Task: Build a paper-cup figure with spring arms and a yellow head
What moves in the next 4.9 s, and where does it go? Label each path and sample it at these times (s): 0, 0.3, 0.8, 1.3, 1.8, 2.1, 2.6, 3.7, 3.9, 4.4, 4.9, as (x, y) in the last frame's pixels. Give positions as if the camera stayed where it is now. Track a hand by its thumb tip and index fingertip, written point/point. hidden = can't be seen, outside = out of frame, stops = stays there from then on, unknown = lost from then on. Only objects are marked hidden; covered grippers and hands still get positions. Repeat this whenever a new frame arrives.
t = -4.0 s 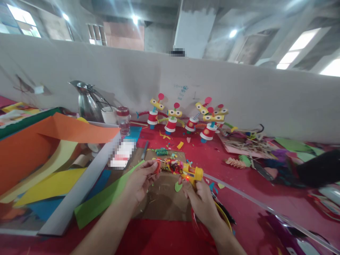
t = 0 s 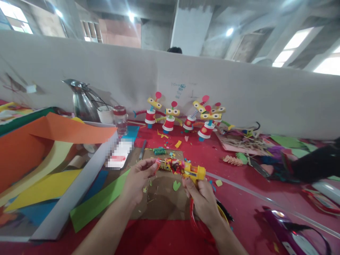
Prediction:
red-orange folded paper spring: (158, 163) (157, 163) (156, 161) (150, 153) (157, 160) (163, 166) (166, 169) (165, 170) (166, 170) (158, 172) (161, 181)
yellow hot glue gun: (191, 172) (191, 172) (195, 170) (221, 170) (225, 175) stops
green paper claw cutout: (176, 186) (176, 186) (176, 186) (176, 186) (175, 185) (180, 169) (181, 168) (178, 171) (178, 171) (175, 176) (176, 190)
left hand: (159, 164)/(159, 161) (159, 164)/(159, 161) (158, 162)/(156, 159) (151, 156)/(149, 153) (159, 161)/(158, 158) (165, 167)/(164, 164) (169, 171)/(168, 168) (170, 171)/(168, 168) (169, 171)/(168, 168) (164, 173)/(165, 168) (162, 186)/(170, 181)
right hand: (185, 177)/(186, 189) (185, 178)/(188, 192) (192, 174)/(192, 184) (219, 172)/(220, 174) (181, 183)/(175, 183) (182, 169)/(183, 160) (182, 174)/(177, 173) (177, 175)/(173, 176) (177, 175)/(174, 176) (170, 182)/(173, 170) (179, 176)/(177, 174)

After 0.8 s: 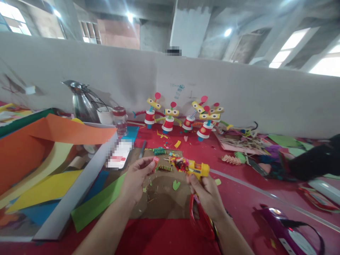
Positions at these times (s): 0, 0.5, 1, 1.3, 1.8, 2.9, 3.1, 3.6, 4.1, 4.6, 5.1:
red-orange folded paper spring: (156, 161) (150, 154) (157, 160) (163, 166) (166, 169) (165, 170) (165, 170) (158, 172) (161, 181) (163, 183) (158, 179)
yellow hot glue gun: (194, 169) (220, 170) (224, 174) stops
green paper claw cutout: (176, 186) (176, 186) (175, 185) (180, 169) (180, 168) (177, 170) (177, 170) (175, 176) (175, 190) (176, 192) (173, 190)
left hand: (158, 162)/(156, 159) (151, 156)/(149, 153) (159, 161)/(158, 158) (165, 167)/(163, 164) (169, 170)/(168, 168) (169, 171)/(168, 168) (169, 171)/(167, 168) (164, 173)/(165, 168) (162, 185)/(170, 181) (162, 187)/(166, 187) (159, 181)/(163, 182)
right hand: (192, 173)/(192, 184) (218, 171)/(219, 173) (181, 183)/(175, 183) (181, 169)/(182, 160) (182, 174)/(177, 172) (177, 175)/(173, 176) (177, 175)/(174, 176) (170, 181)/(173, 170) (179, 176)/(177, 173) (174, 180)/(166, 180) (167, 183)/(161, 187)

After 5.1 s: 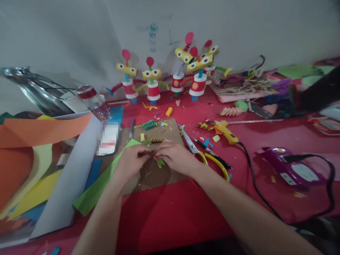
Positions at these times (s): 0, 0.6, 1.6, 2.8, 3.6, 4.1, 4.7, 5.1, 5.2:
red-orange folded paper spring: (149, 154) (151, 155) (152, 154) (153, 154) (152, 154) (152, 153) (155, 159) stops
left hand: (150, 156)/(156, 155) (148, 158)/(156, 159) (150, 158)/(155, 158) (149, 158)/(156, 158) (149, 158)/(156, 158) (149, 157)/(155, 158) (155, 162)/(157, 159) stops
right hand: (159, 155)/(154, 160) (163, 155)/(157, 163) (163, 155)/(156, 163) (164, 154)/(157, 162) (163, 155)/(157, 162) (163, 155)/(157, 163) (165, 147)/(159, 149) (166, 152)/(160, 154) (166, 153)/(161, 154)

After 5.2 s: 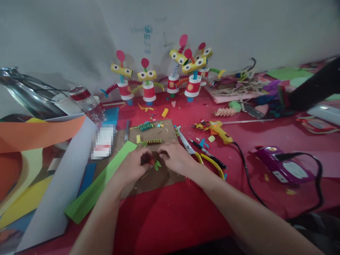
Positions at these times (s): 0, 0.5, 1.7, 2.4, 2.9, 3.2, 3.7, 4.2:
red-orange folded paper spring: (151, 161) (145, 149) (149, 150) (153, 146) (151, 148) (147, 147) (146, 148) (144, 146)
green paper claw cutout: (157, 165) (155, 149) (155, 141) (158, 139) (153, 138) (153, 138) (151, 139) (150, 138)
left hand: (151, 165)/(153, 161) (149, 151)/(145, 143) (137, 145)/(133, 132) (136, 143)/(138, 143) (150, 149)/(147, 146) (148, 147)/(145, 144) stops
right hand: (163, 155)/(157, 156) (159, 141)/(155, 140) (148, 158)/(147, 144) (150, 153)/(153, 150) (149, 153)/(150, 147) (153, 148)/(154, 145) (157, 144)/(157, 147) (168, 133)/(168, 135)

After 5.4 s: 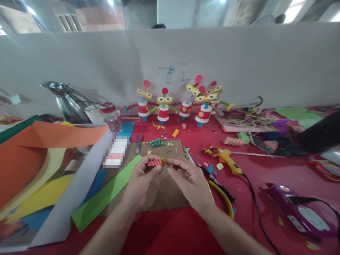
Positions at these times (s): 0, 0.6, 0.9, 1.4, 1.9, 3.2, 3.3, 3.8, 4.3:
red-orange folded paper spring: (155, 163) (155, 163) (154, 163) (153, 162) (154, 162) (154, 161) (154, 159) (154, 159) (146, 156)
green paper claw cutout: (164, 161) (167, 163) (162, 165) (160, 164) (165, 163) (160, 156) (159, 155) (155, 149) (146, 145)
left hand: (163, 165)/(160, 160) (162, 165)/(160, 160) (161, 165)/(159, 159) (159, 165)/(159, 159) (161, 164)/(158, 157) (159, 161)/(155, 158) (158, 160)/(155, 158) (151, 156)/(158, 157) (143, 150)/(150, 153)
right hand: (169, 168)/(164, 161) (170, 170)/(164, 159) (171, 172)/(160, 160) (173, 180)/(156, 160) (173, 174)/(163, 160) (172, 162)/(174, 163) (171, 163)/(172, 165) (169, 162)/(166, 159) (191, 148)/(192, 162)

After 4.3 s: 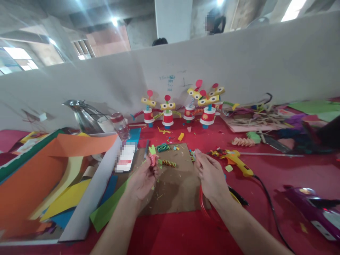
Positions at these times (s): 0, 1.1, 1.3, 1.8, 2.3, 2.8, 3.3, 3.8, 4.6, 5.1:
red-orange folded paper spring: (152, 160) (157, 162) (152, 159) (151, 158) (155, 161) (121, 153) (160, 162) (152, 158) (168, 165) (178, 169)
green paper claw cutout: (152, 150) (152, 152) (146, 150) (148, 148) (153, 150) (113, 148) (157, 152) (149, 148) (178, 161) (191, 171)
left hand: (150, 155)/(156, 157) (155, 159)/(155, 160) (149, 157)/(152, 157) (148, 156)/(153, 153) (152, 159)/(158, 157) (123, 151)/(122, 153) (164, 166)/(161, 159) (154, 160)/(150, 156) (164, 172)/(165, 161) (165, 173)/(165, 157)
right hand: (194, 151)/(196, 165) (187, 160)/(187, 171) (196, 153)/(197, 169) (202, 149)/(207, 155) (213, 144)/(210, 156) (224, 142)/(225, 143) (182, 164)/(185, 164) (181, 164)/(183, 171) (173, 172)/(178, 147) (175, 170)/(173, 166)

